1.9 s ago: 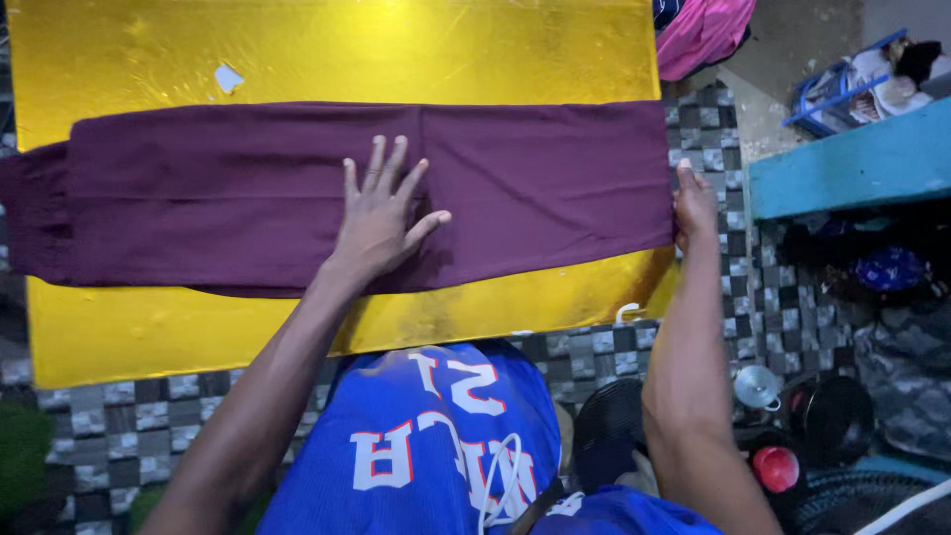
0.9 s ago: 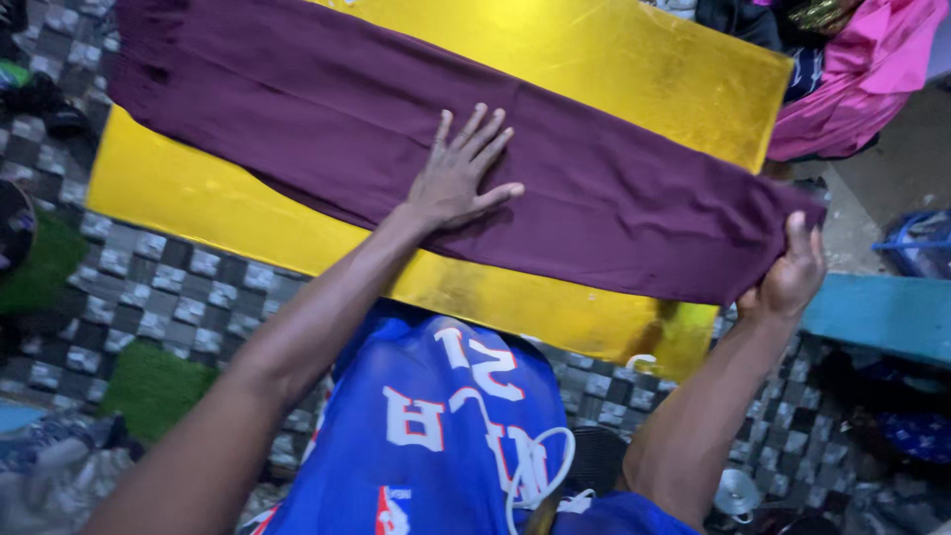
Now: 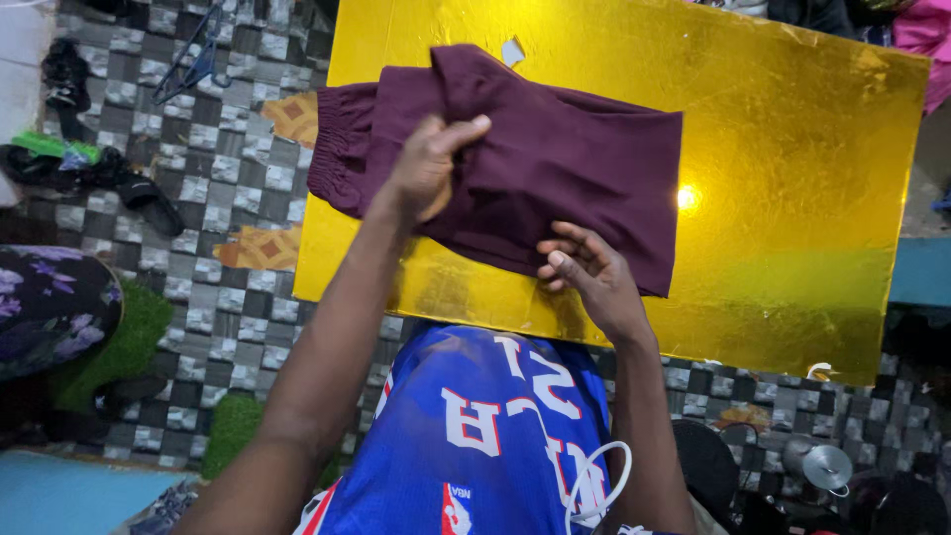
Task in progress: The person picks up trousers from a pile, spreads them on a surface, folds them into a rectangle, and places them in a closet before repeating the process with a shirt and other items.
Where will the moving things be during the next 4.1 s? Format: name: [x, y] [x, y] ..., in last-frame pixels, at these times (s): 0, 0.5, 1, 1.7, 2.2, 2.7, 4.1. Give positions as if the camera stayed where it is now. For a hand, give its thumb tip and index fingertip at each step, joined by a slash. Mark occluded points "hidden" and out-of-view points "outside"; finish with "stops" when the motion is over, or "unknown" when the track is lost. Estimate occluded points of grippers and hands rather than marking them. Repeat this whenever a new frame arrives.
maroon trousers: [513, 175] [497, 172] [496, 175] [501, 181] [602, 195] [598, 169] [557, 202]
left hand: [476, 124]/[475, 124] [403, 129]/[390, 75] [400, 144]/[385, 92] [505, 170]/[482, 130] [641, 167]/[636, 146] [529, 135]/[551, 137] [497, 182]/[502, 152]
right hand: [558, 256]/[557, 226] [612, 184]/[626, 166] [621, 176]/[640, 156] [628, 221]/[657, 213] [789, 227]/[755, 200] [580, 227]/[569, 178] [577, 273]/[599, 256]

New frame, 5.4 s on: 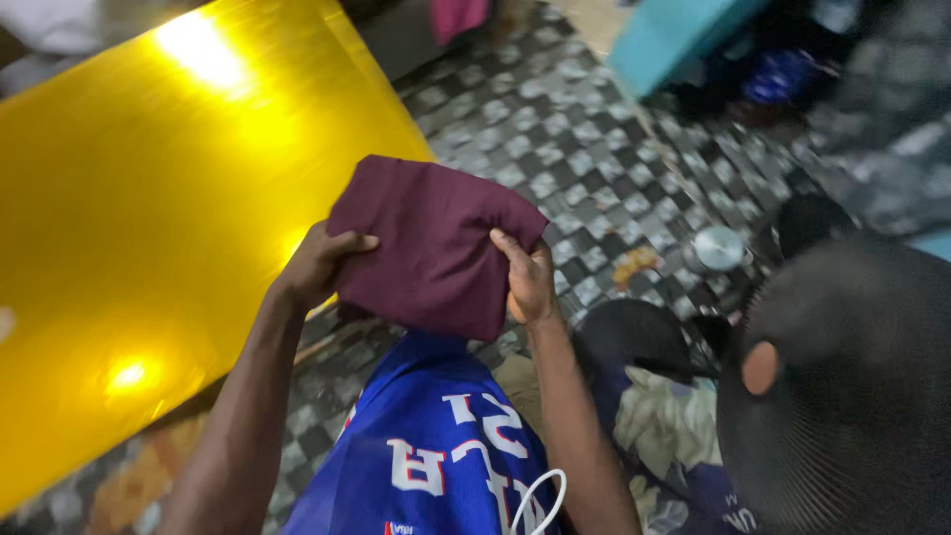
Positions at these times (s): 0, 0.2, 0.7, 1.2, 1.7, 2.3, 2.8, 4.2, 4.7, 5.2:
maroon trousers: [435, 248] [520, 183] [653, 19] outside outside outside outside outside outside outside
left hand: [370, 240]/[383, 219] [447, 164]/[465, 163] outside/[598, 5] outside outside outside outside outside outside outside
right hand: [498, 233]/[491, 218] [595, 169]/[588, 157] [720, 22]/[699, 18] outside outside outside outside outside outside outside

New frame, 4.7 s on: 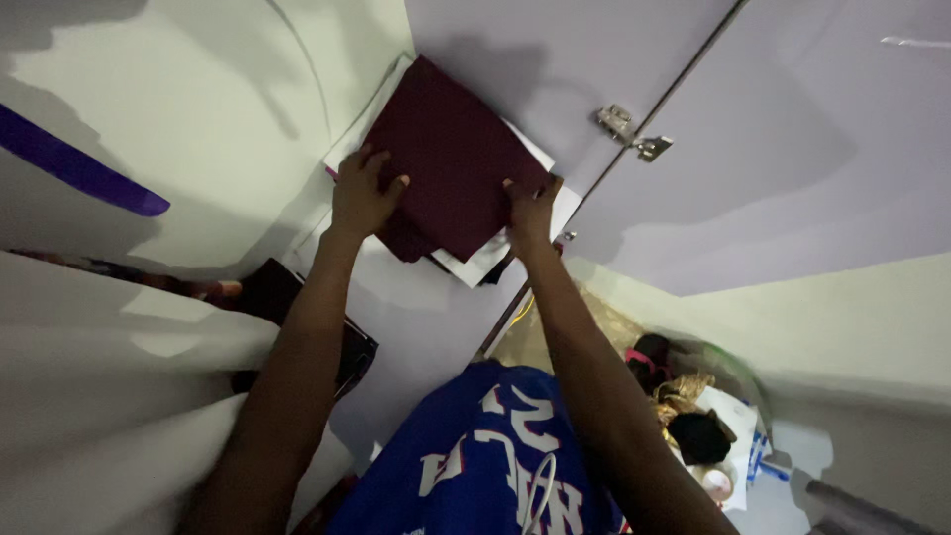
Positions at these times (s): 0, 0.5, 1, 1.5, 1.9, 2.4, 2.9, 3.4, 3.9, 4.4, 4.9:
maroon trousers: [443, 160] [447, 159] [452, 166] [451, 186] stops
left hand: [407, 182]/[386, 154] [468, 124]/[450, 77] [452, 119]/[425, 76] [416, 170]/[375, 144] [376, 280]/[351, 266] unknown
right hand: [508, 184]/[535, 168] [441, 188]/[472, 139] [425, 241]/[446, 194] [460, 255]/[471, 226] [492, 276]/[490, 244] outside unknown

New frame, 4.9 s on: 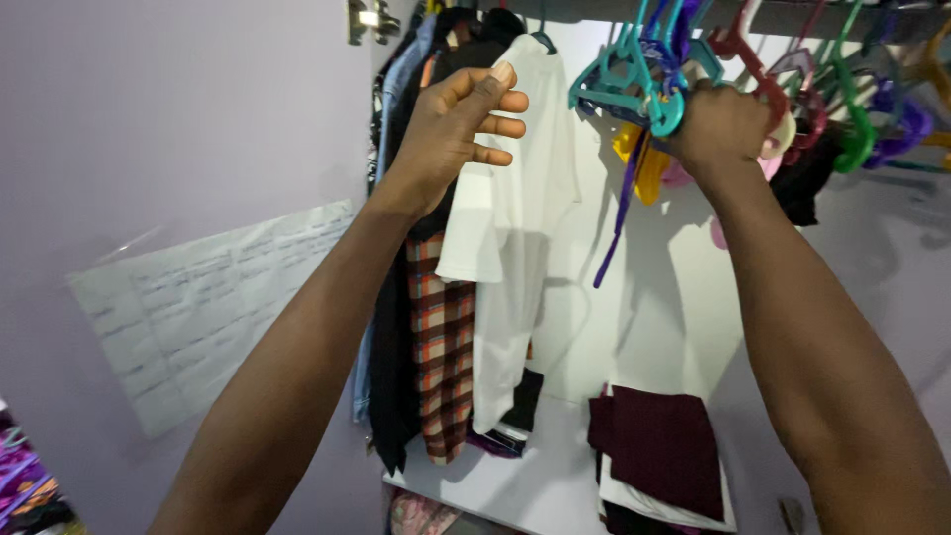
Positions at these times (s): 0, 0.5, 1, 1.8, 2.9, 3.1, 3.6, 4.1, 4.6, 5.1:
blue plastic hanger with white lettering: [692, 74] [702, 65] [672, 203] outside outside outside outside outside outside outside
left hand: [502, 75]/[515, 90] [492, 97]/[504, 114] [483, 177]/[493, 191] outside unknown
right hand: [663, 133]/[701, 108] [703, 95]/[732, 77] [718, 264]/[736, 262] outside outside outside outside outside outside outside

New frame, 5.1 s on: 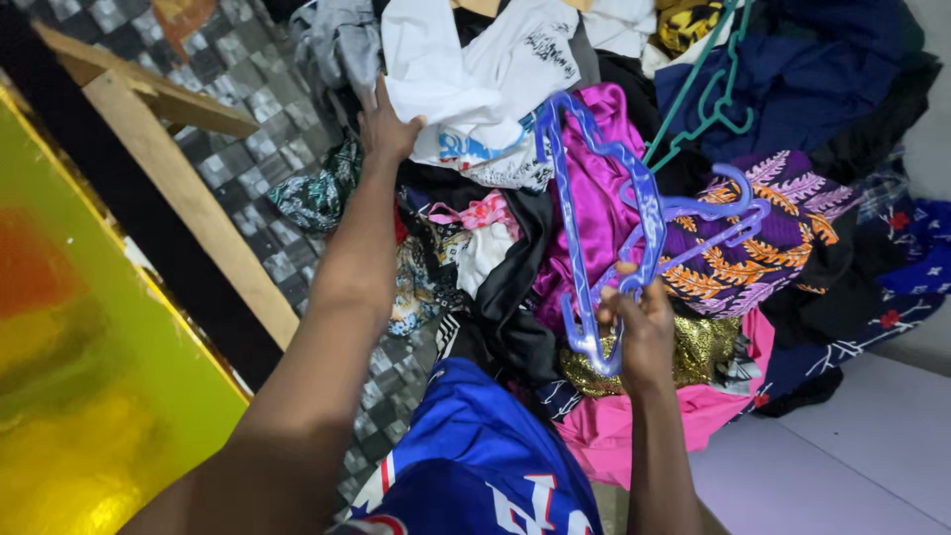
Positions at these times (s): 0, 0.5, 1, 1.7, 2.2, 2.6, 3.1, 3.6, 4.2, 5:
blue plastic hanger with white lettering: [597, 230] [619, 293] [591, 257] [593, 450] outside outside outside outside outside outside
white Puma T-shirt: [438, 74] [433, 93] [437, 98] [555, 387] outside outside outside outside outside outside
left hand: [415, 113]/[393, 93] [463, 150]/[439, 138] [444, 131]/[441, 127] [480, 347]/[475, 324] outside outside outside outside outside outside
right hand: [608, 290]/[616, 268] [599, 316]/[614, 308] [566, 302]/[572, 296] [592, 440]/[602, 406] outside outside outside outside/[2, 386] [64, 410]/[35, 392] outside

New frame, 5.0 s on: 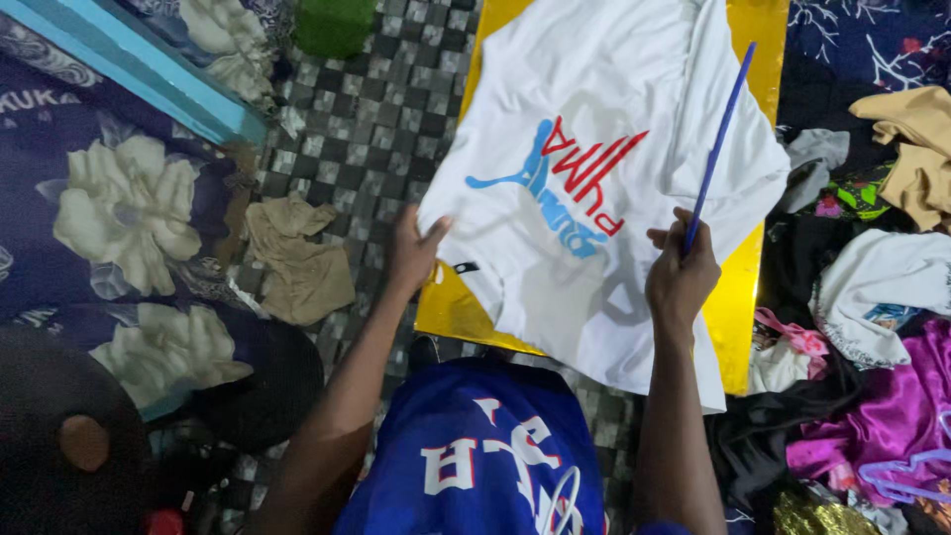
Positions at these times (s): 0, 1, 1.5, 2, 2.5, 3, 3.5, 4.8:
blue plastic hanger with white lettering: [719, 149] [567, 442] [567, 442] [567, 442] [567, 442] [567, 442] [567, 442] [651, 361]
white Puma T-shirt: [594, 178] [468, 180] [507, 151] [654, 90] [633, 209] [528, 244] [608, 100] [630, 119]
left hand: [453, 217]/[437, 209] [450, 171]/[502, 67] [441, 220]/[391, 111] [449, 81]/[459, 71] [462, 139]/[492, 148] [293, 55]/[310, 44] outside [471, 156]/[472, 136]
right hand: [678, 225]/[677, 213] [566, 228]/[634, 157] outside unknown

